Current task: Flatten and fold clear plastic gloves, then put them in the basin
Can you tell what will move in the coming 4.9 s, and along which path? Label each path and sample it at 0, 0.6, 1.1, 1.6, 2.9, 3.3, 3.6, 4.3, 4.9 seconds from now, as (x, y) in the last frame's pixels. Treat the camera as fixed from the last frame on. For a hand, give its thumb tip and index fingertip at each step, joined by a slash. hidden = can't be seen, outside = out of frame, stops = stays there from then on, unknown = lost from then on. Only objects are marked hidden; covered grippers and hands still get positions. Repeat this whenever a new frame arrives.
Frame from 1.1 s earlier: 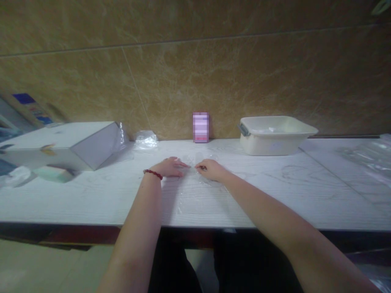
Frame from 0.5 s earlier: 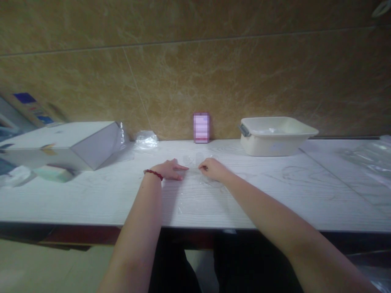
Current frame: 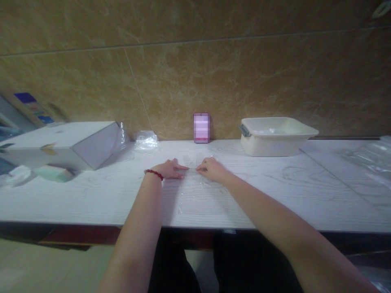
clear plastic glove: (200, 182) (200, 182) (200, 183) (200, 183) (200, 182) (200, 183) (201, 183) (205, 188) (206, 189)
left hand: (184, 178)/(186, 169) (184, 177)/(187, 167) (182, 169)/(183, 163) (184, 175)/(187, 169) (182, 175)/(184, 166) (182, 174)/(185, 165) (189, 172)/(192, 164) (192, 222)/(201, 198) (188, 230)/(199, 206)
right hand: (198, 171)/(197, 170) (200, 170)/(198, 170) (199, 170)/(197, 169) (199, 170)/(198, 170) (203, 169)/(202, 167) (206, 161)/(204, 161) (208, 175)/(205, 173) (225, 232)/(215, 213) (227, 234)/(215, 216)

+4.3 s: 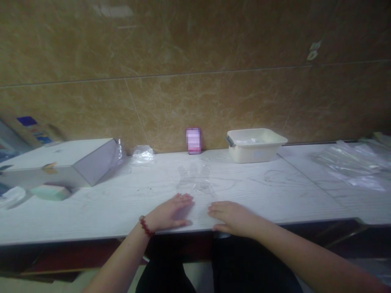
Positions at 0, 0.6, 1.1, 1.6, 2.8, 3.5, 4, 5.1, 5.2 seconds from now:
clear plastic glove: (198, 194) (198, 195) (200, 196) (201, 197) (203, 197) (198, 192) (198, 185) (199, 179) (200, 179)
left hand: (187, 225)/(194, 203) (184, 234)/(193, 211) (190, 233)/(199, 215) (192, 233)/(201, 222) (192, 215)/(200, 210) (185, 201)/(187, 202) (184, 190)/(186, 189) (188, 177)/(187, 179) (188, 175)/(187, 177)
right hand: (215, 230)/(207, 216) (218, 233)/(208, 219) (217, 231)/(209, 225) (218, 229)/(215, 230) (220, 214)/(206, 201) (214, 202)/(208, 197) (212, 190)/(210, 193) (209, 175)/(211, 176) (209, 173)/(211, 174)

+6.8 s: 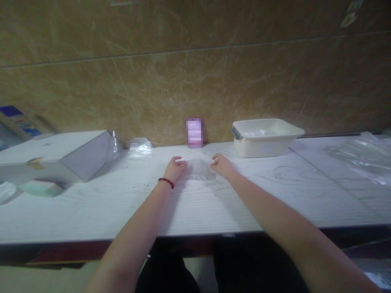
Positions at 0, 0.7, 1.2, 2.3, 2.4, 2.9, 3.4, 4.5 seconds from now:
left hand: (187, 164)/(182, 159) (186, 170)/(183, 165) (184, 172)/(183, 169) (182, 165)/(179, 160) (182, 165)/(179, 160) (203, 180)/(205, 172) (207, 183)/(206, 172) (196, 174)/(193, 164)

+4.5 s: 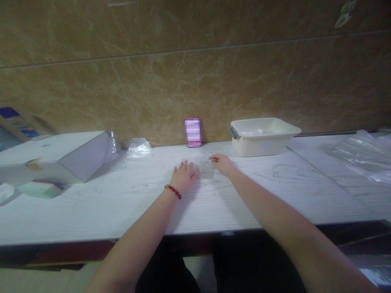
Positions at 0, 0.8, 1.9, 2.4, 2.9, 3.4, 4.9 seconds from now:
left hand: (195, 173)/(191, 163) (183, 169)/(183, 168) (184, 168)/(182, 162) (181, 167)/(182, 163) (196, 171)/(197, 163) (198, 174)/(197, 166) (192, 169)/(187, 162)
right hand: (214, 162)/(210, 159) (216, 162)/(211, 159) (213, 164)/(210, 160) (212, 162)/(210, 158) (200, 163)/(199, 157) (199, 169)/(200, 161) (200, 170)/(205, 159)

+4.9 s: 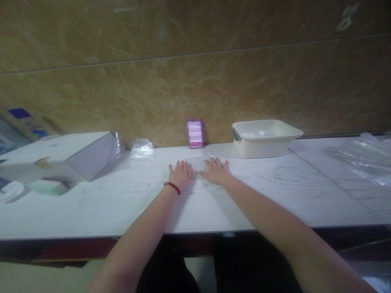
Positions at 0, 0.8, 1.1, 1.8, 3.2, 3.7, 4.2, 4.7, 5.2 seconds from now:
clear plastic glove: (199, 168) (199, 168) (199, 168) (199, 168) (199, 168) (199, 168) (204, 168) (205, 169) (207, 170)
left hand: (193, 170)/(189, 163) (211, 169)/(210, 162) (210, 168)/(207, 159) (199, 167)/(198, 160) (190, 179)/(188, 162) (189, 177)/(187, 162) (198, 173)/(199, 168) (200, 176)/(203, 173) (206, 182)/(205, 169)

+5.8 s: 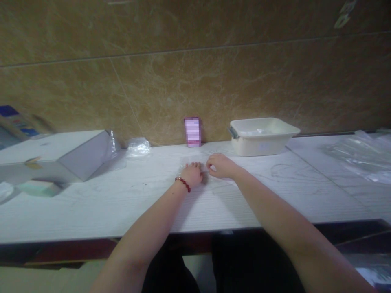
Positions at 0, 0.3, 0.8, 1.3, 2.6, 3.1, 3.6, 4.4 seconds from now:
clear plastic glove: (204, 168) (204, 168) (206, 162) (204, 157) (198, 168) (198, 168) (198, 167) (198, 165)
left hand: (202, 174)/(201, 164) (199, 172)/(201, 167) (199, 165)/(198, 171) (196, 159)/(205, 160) (191, 164)/(195, 157) (189, 165)/(193, 158) (190, 162)/(193, 157) (190, 163)/(191, 155)
right hand: (211, 170)/(209, 169) (210, 169)/(209, 168) (214, 151)/(211, 152) (219, 146)/(210, 151) (209, 162)/(206, 161) (210, 161)/(206, 159) (210, 160)/(207, 157) (210, 160)/(212, 159)

